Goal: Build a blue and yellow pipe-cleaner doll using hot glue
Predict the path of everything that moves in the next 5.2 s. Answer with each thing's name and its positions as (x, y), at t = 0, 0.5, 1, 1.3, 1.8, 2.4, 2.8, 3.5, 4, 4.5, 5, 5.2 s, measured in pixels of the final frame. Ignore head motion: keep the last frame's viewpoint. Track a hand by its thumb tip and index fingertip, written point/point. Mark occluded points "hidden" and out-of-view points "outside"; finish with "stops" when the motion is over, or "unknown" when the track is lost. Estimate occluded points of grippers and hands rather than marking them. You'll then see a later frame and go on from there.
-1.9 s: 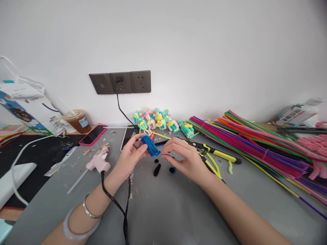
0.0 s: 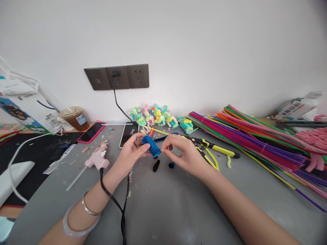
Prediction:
left hand: (150, 144)/(147, 138) (150, 146)/(149, 138) (151, 148)/(154, 142) (151, 149)/(154, 143) (151, 149)/(153, 144) stops
right hand: (164, 148)/(165, 154) (170, 139)/(169, 141) (164, 146)/(162, 149) (160, 148)/(158, 151) (159, 148)/(157, 151) (159, 149)/(157, 152) (160, 147)/(159, 151) (160, 148)/(157, 154) (167, 147)/(161, 152) (163, 150)/(156, 155) stops

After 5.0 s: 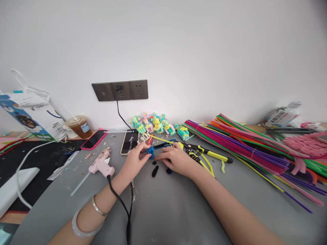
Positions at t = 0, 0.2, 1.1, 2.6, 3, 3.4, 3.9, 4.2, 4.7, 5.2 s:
right hand: (163, 157)/(155, 161) (163, 157)/(155, 161) (162, 158)/(155, 161) (168, 145)/(166, 150) (168, 143)/(172, 151) (164, 146)/(172, 153) (168, 138)/(175, 151) (169, 138)/(176, 143) (182, 129)/(188, 139) (182, 130)/(181, 140)

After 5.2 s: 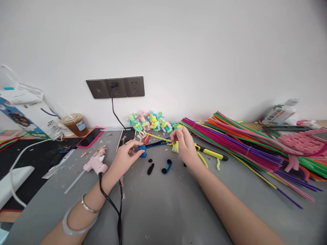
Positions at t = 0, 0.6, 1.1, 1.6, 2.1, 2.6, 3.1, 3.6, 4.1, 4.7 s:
left hand: (143, 150)/(143, 146) (143, 150)/(143, 146) (143, 150)/(143, 146) (143, 150)/(144, 145) (142, 150)/(144, 144) (146, 153)/(148, 153) (139, 143)/(138, 140) (141, 146)/(140, 144) (142, 145)/(143, 141) (140, 144)/(139, 143)
right hand: (178, 128)/(176, 138) (173, 133)/(172, 131) (170, 138)/(173, 139) (161, 142)/(166, 140) (167, 140)/(165, 140) (168, 141)/(163, 139) (165, 138)/(161, 139) (156, 150)/(152, 144) (157, 146)/(158, 150) (191, 122)/(189, 132)

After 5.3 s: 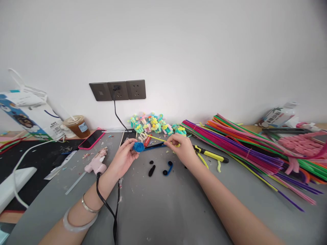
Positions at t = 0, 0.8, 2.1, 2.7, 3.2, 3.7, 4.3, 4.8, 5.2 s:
blue folded pipe-cleaner doll body: (138, 147) (140, 145) (143, 146) (143, 145) (142, 146) (145, 149) (145, 153) stops
left hand: (137, 142)/(136, 142) (138, 141)/(137, 140) (142, 146)/(138, 142) (144, 147)/(136, 148) (144, 147)/(136, 151) (147, 155)/(138, 155) (146, 155)/(141, 160) (147, 155)/(148, 150) (146, 155)/(148, 151)
right hand: (165, 141)/(170, 146) (168, 141)/(167, 144) (165, 140)/(176, 149) (164, 142)/(176, 150) (164, 142)/(175, 150) (163, 142)/(174, 150) (160, 148)/(163, 148) (156, 150)/(157, 149) (154, 151)/(154, 148)

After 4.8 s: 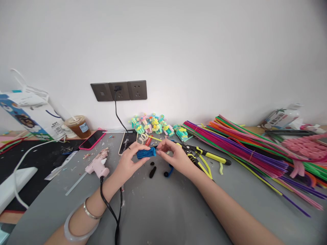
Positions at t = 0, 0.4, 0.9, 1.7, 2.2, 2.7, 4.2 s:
left hand: (148, 156)/(149, 151) (147, 156)/(149, 152) (146, 156)/(148, 152) (146, 153)/(143, 154) (145, 152)/(142, 153) (145, 153)/(142, 153) (147, 156)/(145, 153)
right hand: (157, 151)/(159, 150) (155, 152)/(155, 149) (157, 150)/(156, 149) (255, 116)/(233, 135) (181, 133)/(186, 133) (183, 135)/(188, 131) (177, 138)/(179, 135)

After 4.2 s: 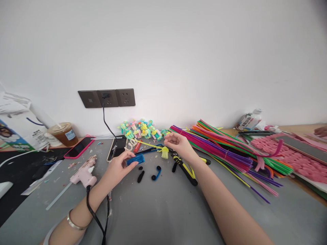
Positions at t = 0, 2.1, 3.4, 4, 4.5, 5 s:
bundle of purple and multicolored pipe cleaners: (212, 148) hidden (218, 146) stops
left hand: (136, 161)/(134, 159) (127, 153)/(128, 161) (129, 154)/(132, 152) stops

